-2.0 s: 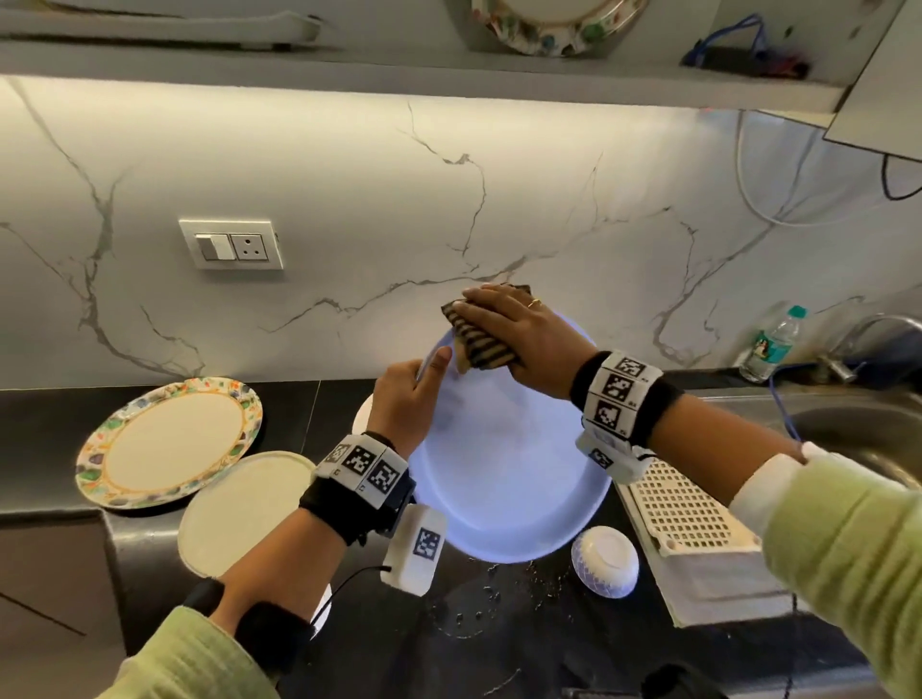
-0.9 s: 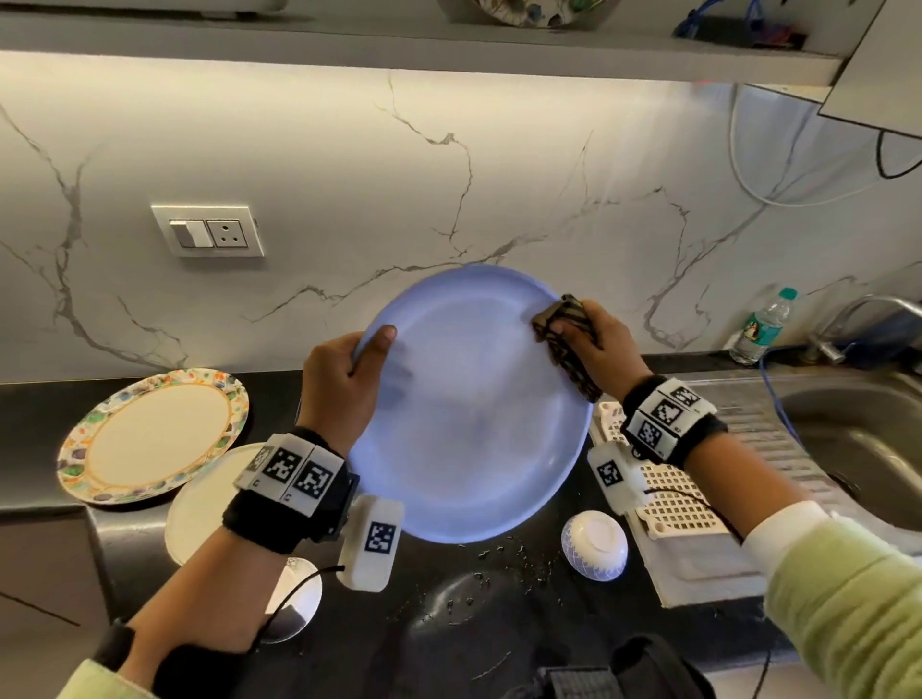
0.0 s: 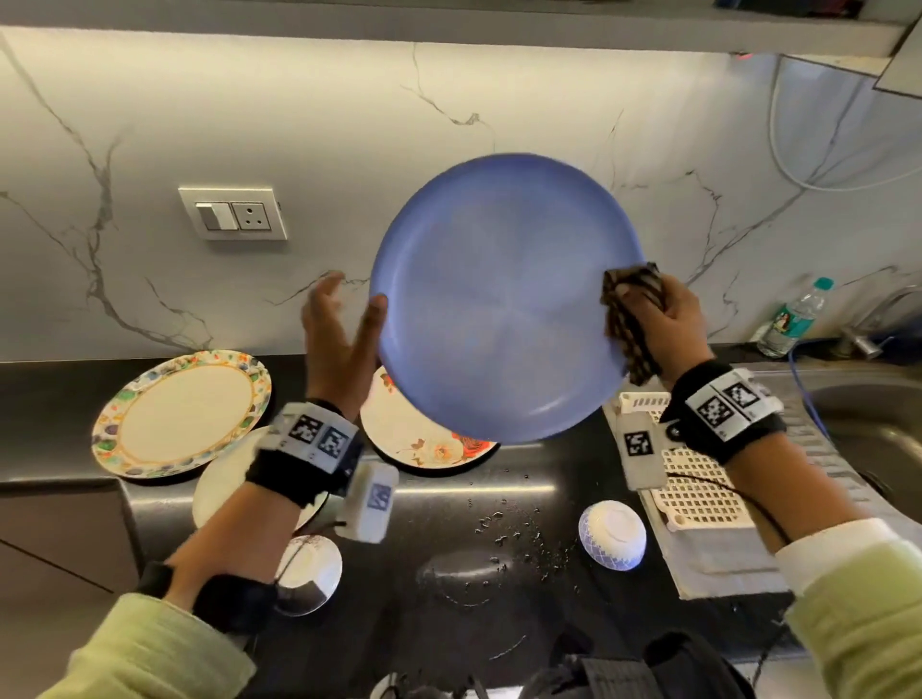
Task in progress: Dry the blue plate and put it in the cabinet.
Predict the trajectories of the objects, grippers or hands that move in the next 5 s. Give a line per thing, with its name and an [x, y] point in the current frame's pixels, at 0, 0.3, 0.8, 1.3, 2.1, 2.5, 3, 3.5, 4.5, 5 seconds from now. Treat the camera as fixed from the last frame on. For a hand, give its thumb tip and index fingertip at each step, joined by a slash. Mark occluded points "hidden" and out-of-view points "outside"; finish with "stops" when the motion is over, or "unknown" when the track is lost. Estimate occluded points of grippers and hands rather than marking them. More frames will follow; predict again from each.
blue plate: [509, 297] [502, 387] [503, 360] [489, 297] [458, 290] [469, 334] [461, 367] [480, 379] [473, 363] [476, 373]
brown and black checked cloth: [631, 317] [551, 289] [577, 269] [587, 375] [580, 428] [580, 399] [568, 376] [614, 318] [452, 306] [459, 307]
left hand: [388, 302]/[363, 284] [463, 296]/[435, 305] [426, 272]/[410, 303] [377, 273]/[379, 327] [353, 303]/[369, 307] [368, 325]/[386, 339] [366, 350]/[369, 364] [435, 334]/[403, 372] [413, 292]/[432, 337] [430, 282]/[431, 343]
right hand: [618, 292]/[620, 289] [533, 297]/[530, 272] [560, 270]/[560, 244] [583, 346]/[578, 346] [567, 448]/[577, 373] [565, 415]/[562, 371] [538, 385]/[539, 372] [576, 287]/[590, 262] [470, 318]/[460, 269] [464, 340]/[461, 263]

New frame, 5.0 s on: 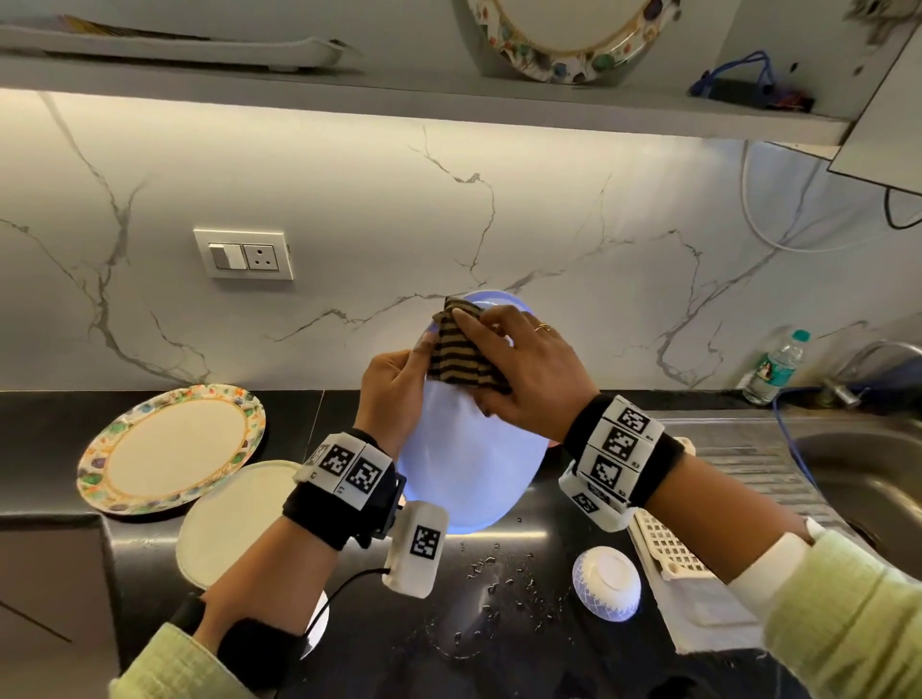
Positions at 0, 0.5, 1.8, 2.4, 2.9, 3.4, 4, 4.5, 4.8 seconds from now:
blue plate: [475, 414] [443, 448] [479, 419] [496, 410] [490, 385] [506, 386] [501, 364] [494, 362] [483, 352]
brown and black checked cloth: [461, 350] [535, 388] [484, 357] [486, 365] [530, 352] [540, 405] [458, 418] [555, 422] [509, 404]
left hand: [435, 327]/[433, 384] [407, 366]/[391, 423] [448, 325]/[422, 381] [449, 322]/[472, 351] [477, 316]/[434, 372] [483, 339]/[446, 390] [424, 321]/[442, 364] [427, 318]/[441, 363] [407, 317]/[401, 369]
right hand: [465, 382]/[464, 310] [571, 327]/[557, 352] [492, 329]/[485, 286] [468, 404]/[442, 343] [537, 290]/[543, 255] [568, 337]/[585, 350] [434, 441]/[441, 367] [560, 375]/[580, 355] [510, 394]/[536, 358]

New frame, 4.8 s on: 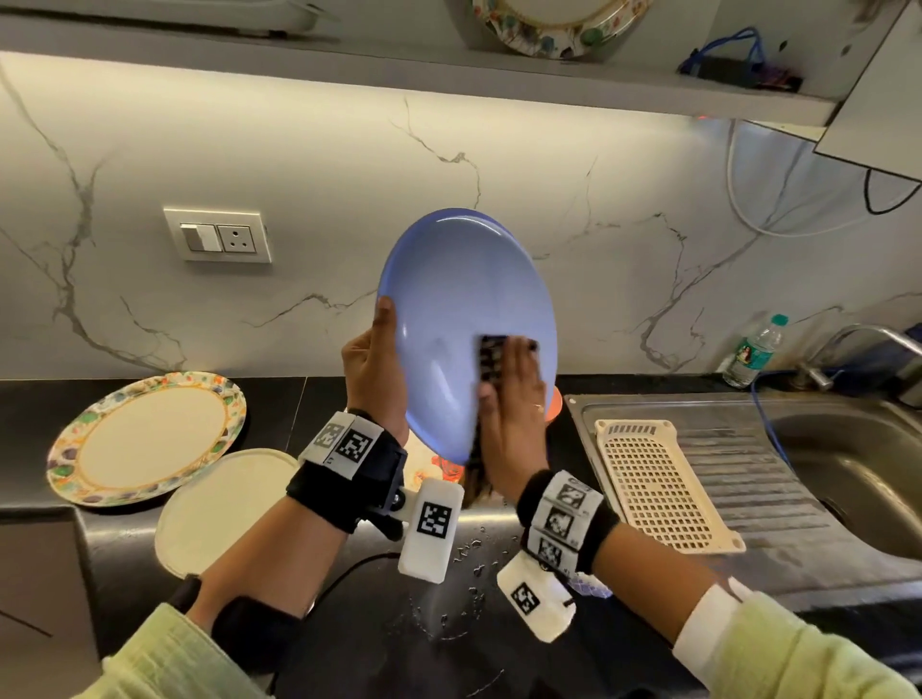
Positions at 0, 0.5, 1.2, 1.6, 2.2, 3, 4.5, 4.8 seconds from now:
blue plate: [468, 336] [488, 359] [495, 320] [458, 377] [458, 362] [466, 381] [451, 421] [451, 399]
brown and black checked cloth: [494, 389] [518, 333] [488, 462] [566, 322] [459, 416] [546, 416] [569, 439] [582, 408]
left hand: [389, 299]/[384, 354] [457, 299]/[435, 371] [454, 301]/[433, 359] [416, 313]/[391, 358] [381, 305]/[385, 357] [443, 337]/[396, 375] [384, 403]/[330, 377] [350, 413]/[335, 401]
right hand: [495, 379]/[522, 342] [517, 272]/[531, 233] [514, 387]/[467, 404] [550, 318]/[550, 298] [442, 466]/[396, 427] [551, 391]/[539, 365] [533, 389]/[524, 389] [538, 368]/[535, 374]

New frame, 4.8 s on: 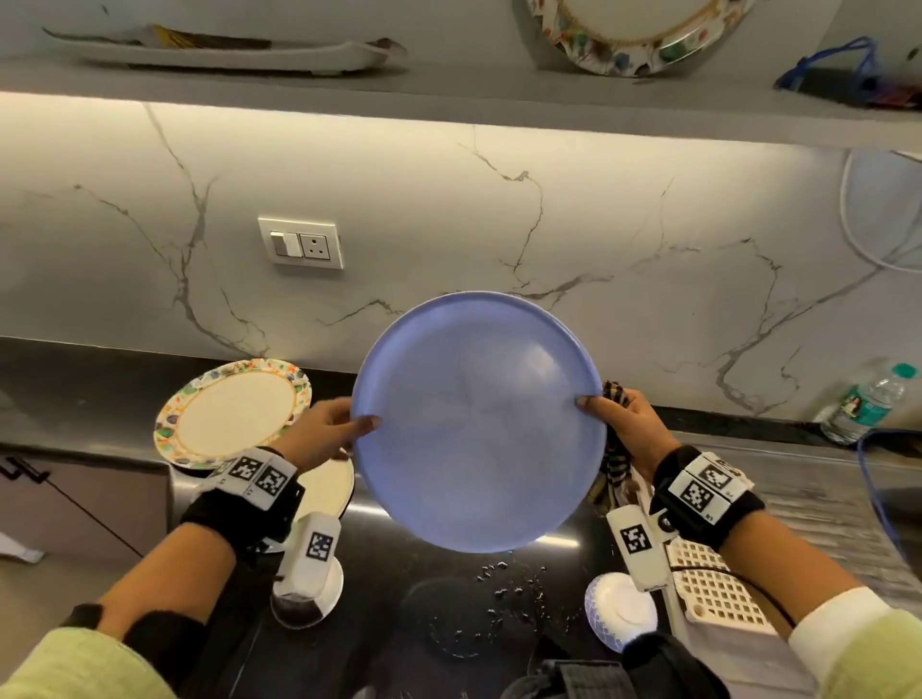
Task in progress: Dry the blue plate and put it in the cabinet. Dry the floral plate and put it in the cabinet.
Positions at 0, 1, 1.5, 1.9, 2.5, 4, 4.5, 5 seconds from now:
blue plate: [478, 421] outside outside outside outside [559, 50] stops
brown and black checked cloth: [615, 450] [639, 261] [704, 230] [736, 261] [821, 271] [684, 333] [561, 489] [510, 531]
left hand: [381, 422]/[372, 408] [315, 55]/[316, 35] outside outside outside outside/[424, 8] [349, 481]/[344, 492] [376, 524]/[374, 522]
right hand: [571, 401]/[569, 406] [598, 145]/[604, 108] [696, 75]/[661, 89] [738, 124]/[689, 137] [860, 155]/[769, 194] [680, 233]/[638, 256] [512, 428]/[516, 447] [505, 486]/[505, 510]

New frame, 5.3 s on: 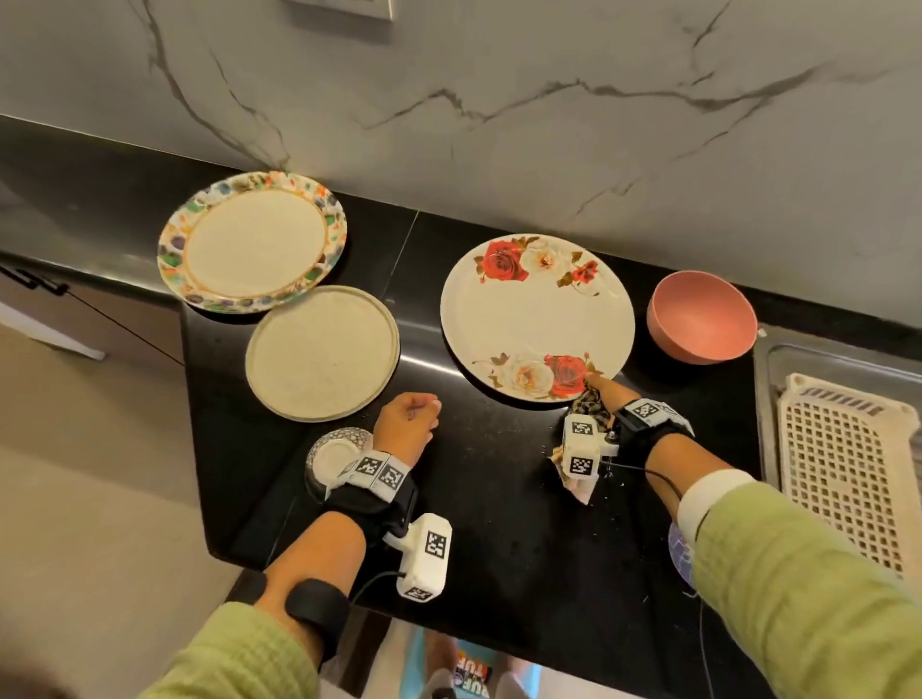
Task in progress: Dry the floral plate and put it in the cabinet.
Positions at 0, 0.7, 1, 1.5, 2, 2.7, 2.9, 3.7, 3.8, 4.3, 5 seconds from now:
brown and black checked cloth: [583, 425] [653, 488] [701, 550] [767, 459] [729, 283] [671, 205] [777, 217] [449, 376] [470, 377] [805, 208] [495, 354]
white plate with red roses: [536, 317] [553, 372] [555, 394] [474, 347] [526, 372] [579, 370] [596, 370] [572, 301] [575, 299] [600, 245] [498, 206]
left hand: [437, 405]/[440, 401] [415, 336]/[413, 356] [420, 367]/[433, 376] [329, 292]/[358, 301] [389, 279]/[426, 312] [404, 268]/[452, 316] [412, 272]/[443, 323] [348, 184]/[361, 315] [347, 184]/[338, 316] [381, 149]/[396, 286] [288, 148]/[320, 265]
right hand: [583, 370]/[588, 395] [618, 412]/[601, 425] [659, 477]/[638, 475] [780, 415]/[757, 382] [792, 209]/[787, 166] [631, 315]/[655, 187] [689, 274]/[780, 178] [452, 474]/[414, 410] [500, 461]/[459, 407] [693, 292]/[750, 210] [540, 461]/[490, 401]

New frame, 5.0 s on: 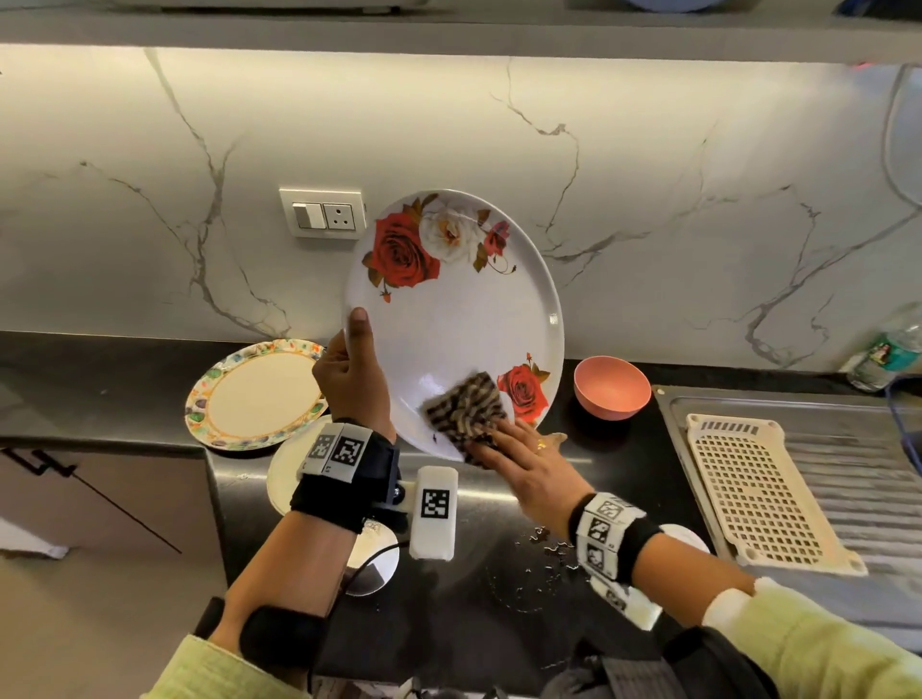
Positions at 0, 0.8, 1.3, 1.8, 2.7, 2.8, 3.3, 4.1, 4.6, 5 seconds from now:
brown and black checked cloth: [470, 415] [584, 371] [477, 326] [503, 393] [538, 408] [512, 417] [588, 367] [580, 338] [607, 373] [543, 424]
white plate with red roses: [455, 324] [463, 387] [500, 423] [520, 473] [483, 333] [471, 322] [500, 313] [530, 421] [507, 374] [504, 320]
left hand: [360, 309]/[377, 358] [391, 335]/[388, 389] [455, 330]/[431, 381] [496, 349]/[472, 386] [382, 293]/[388, 337] [379, 301]/[398, 334] [354, 317]/[315, 304] [493, 326]/[472, 362] [418, 292]/[413, 333] [414, 287]/[417, 332]
right hand: [516, 488]/[473, 443] [605, 364]/[582, 336] [489, 321]/[455, 279] [486, 356]/[470, 338] [556, 398]/[549, 396] [521, 408]/[508, 405] [596, 351]/[593, 345] [604, 315]/[591, 315] [607, 355]/[606, 362] [554, 413]/[538, 414]

